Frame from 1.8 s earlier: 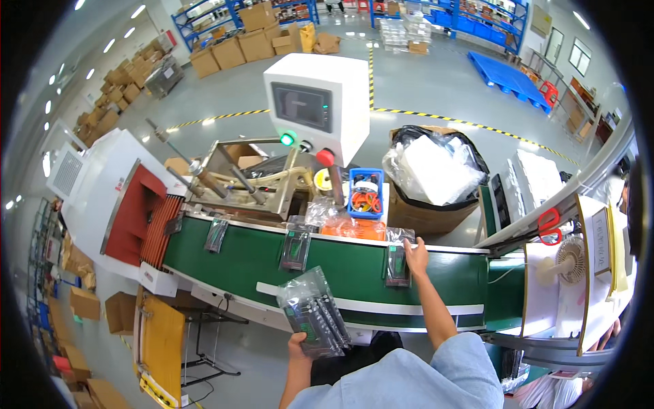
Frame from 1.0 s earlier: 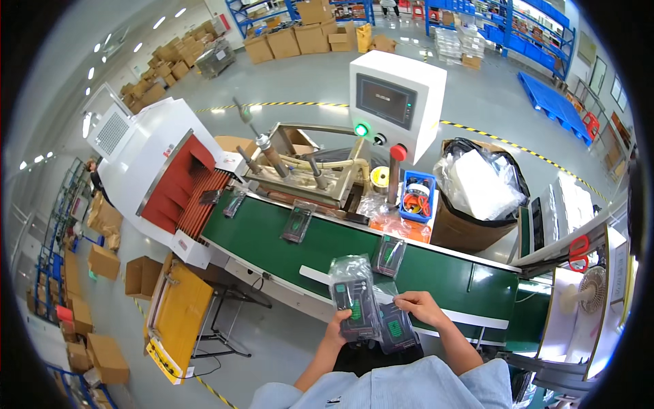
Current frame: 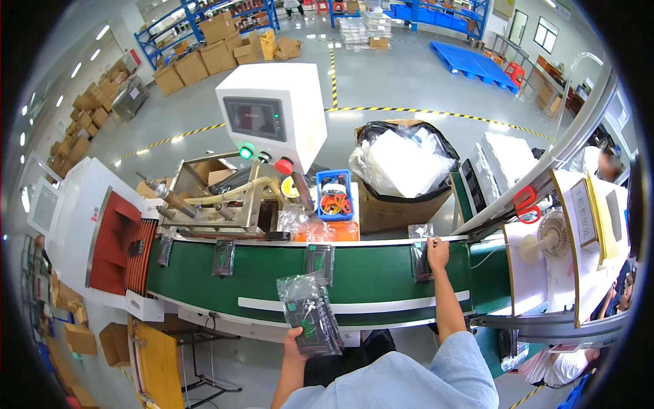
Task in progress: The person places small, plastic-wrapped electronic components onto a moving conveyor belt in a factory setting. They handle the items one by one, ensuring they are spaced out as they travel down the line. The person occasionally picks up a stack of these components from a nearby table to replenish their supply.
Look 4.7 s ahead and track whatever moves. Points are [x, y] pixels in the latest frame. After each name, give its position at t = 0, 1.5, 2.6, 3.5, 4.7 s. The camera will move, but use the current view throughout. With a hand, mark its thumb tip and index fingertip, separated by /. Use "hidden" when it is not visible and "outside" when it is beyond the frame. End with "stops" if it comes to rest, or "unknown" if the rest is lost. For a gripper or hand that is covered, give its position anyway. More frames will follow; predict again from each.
plastic-wrapped dark package: [421, 257] [230, 255] stops
plastic-wrapped dark package: hidden [461, 257] [328, 257] stops
plastic-wrapped dark package: hidden hidden hidden [347, 331] [446, 251]
stack of plastic-wrapped packages: [310, 316] [288, 312] [315, 313] [267, 300] hidden
left hand: [298, 328]/[310, 316] [281, 326]/[293, 298] [308, 322]/[317, 313] [259, 309]/[273, 293] [295, 313]/[307, 298]
right hand: [429, 241]/[434, 240] [469, 237]/[467, 237] [353, 286]/[351, 286] [356, 302]/[356, 306] [452, 235]/[452, 238]

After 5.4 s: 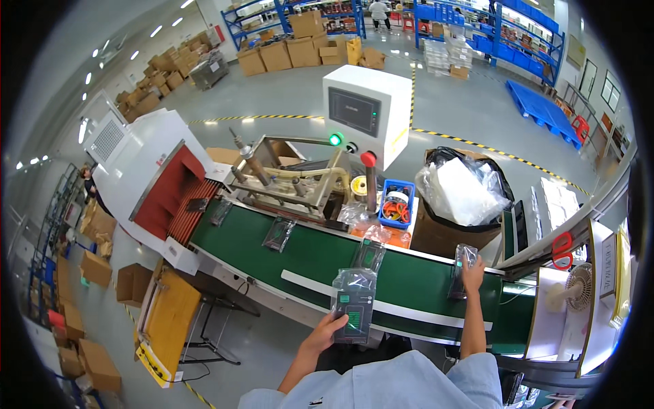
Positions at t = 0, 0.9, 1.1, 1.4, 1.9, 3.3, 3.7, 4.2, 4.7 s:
plastic-wrapped dark package: [463, 273] [448, 294] stops
plastic-wrapped dark package: [354, 308] [341, 353] [343, 352] [355, 349] [389, 339] [447, 264] [368, 254] stops
left hand: [348, 318]/[356, 312] [331, 359]/[341, 355] [330, 359]/[340, 357] [340, 352]/[351, 351] [386, 343]/[395, 342] [387, 349]/[392, 348] [484, 387]/[483, 376] [509, 374]/[504, 368] [498, 389]/[498, 381]
right hand: [465, 260]/[473, 257] [359, 335]/[359, 320] [383, 311]/[386, 299] [388, 337]/[387, 333] [422, 336]/[418, 330] [461, 297]/[462, 294] outside [502, 395]/[494, 395] [501, 398]/[493, 395]

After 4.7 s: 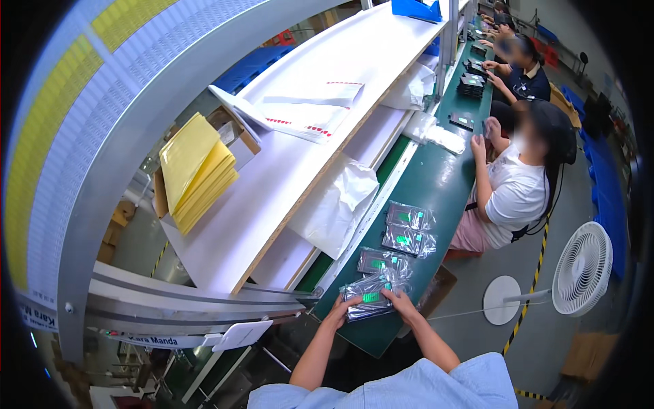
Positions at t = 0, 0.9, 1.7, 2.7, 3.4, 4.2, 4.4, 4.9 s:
stack of plastic-wrapped packages: [370, 297] [325, 360] outside [197, 398] [192, 388] [192, 392] [187, 388] [183, 396]
plastic-wrapped dark package: hidden hidden [222, 392] [224, 309] [213, 321] [170, 360] stops
plastic-wrapped dark package: hidden hidden hidden hidden hidden [114, 390] [119, 387] [193, 315]
left hand: [359, 301]/[358, 292] [338, 379]/[322, 352] outside/[254, 404] [211, 407]/[210, 392] [204, 399]/[206, 385] [211, 405]/[206, 389] [207, 403]/[202, 390] [198, 408]/[196, 393]
right hand: [384, 293]/[386, 293] [332, 376]/[327, 346] [219, 393]/[220, 386] [216, 294]/[218, 294] [205, 318]/[210, 313] [197, 368]/[199, 367] [204, 365]/[207, 365] [231, 280]/[235, 279]

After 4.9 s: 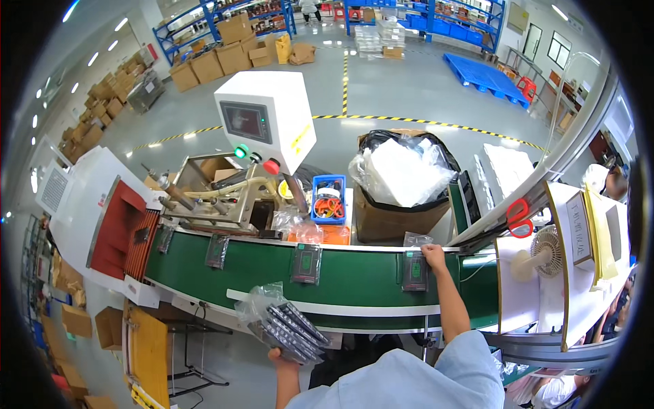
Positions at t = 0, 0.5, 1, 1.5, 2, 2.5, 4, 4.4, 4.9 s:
stack of plastic-wrapped packages: [284, 325] [305, 323] [323, 333] [326, 333] [313, 309] [302, 320] [314, 321] [300, 314] [306, 323]
plastic-wrapped dark package: [414, 266] [409, 263] [220, 249] stops
plastic-wrapped dark package: hidden hidden hidden [345, 317] [366, 329] [416, 263] [308, 261] stops
plastic-wrapped dark package: hidden hidden hidden hidden hidden hidden [351, 396] [427, 360] [469, 261]
left hand: [279, 346]/[285, 321] [295, 349]/[302, 326] [318, 356]/[324, 337] [321, 355]/[327, 341] [309, 334]/[315, 317] [295, 342]/[299, 322] [310, 340]/[316, 327] [293, 332]/[304, 308] [296, 340]/[302, 322]
right hand: [422, 248]/[422, 250] [400, 260]/[406, 256] [345, 310]/[344, 308] [351, 316]/[349, 309] [374, 312]/[370, 309] [426, 249]/[426, 250] [359, 323]/[361, 323] [381, 317]/[377, 316] [466, 241]/[465, 242]

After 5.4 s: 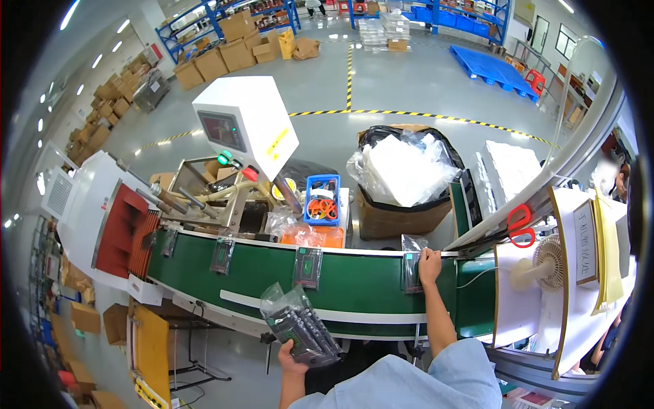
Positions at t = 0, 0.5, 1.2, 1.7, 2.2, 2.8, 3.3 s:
stack of plastic-wrapped packages: [300, 327] [297, 320] [293, 305] [248, 296] [273, 306] [286, 311] [288, 314]
plastic-wrapped dark package: [413, 266] [362, 280] stops
plastic-wrapped dark package: hidden hidden [331, 339] [412, 307] [471, 271] [438, 269] [404, 265]
left hand: [290, 341]/[300, 326] [290, 336]/[300, 326] [287, 320]/[296, 311] [240, 308]/[257, 296] [266, 319]/[275, 308] [280, 326]/[288, 313] [282, 329]/[290, 318]
right hand: [424, 251]/[425, 252] [352, 287]/[354, 282] [331, 321]/[329, 319] [430, 284]/[427, 283] [482, 256]/[481, 255] [451, 252]/[451, 254] [417, 252]/[417, 252]

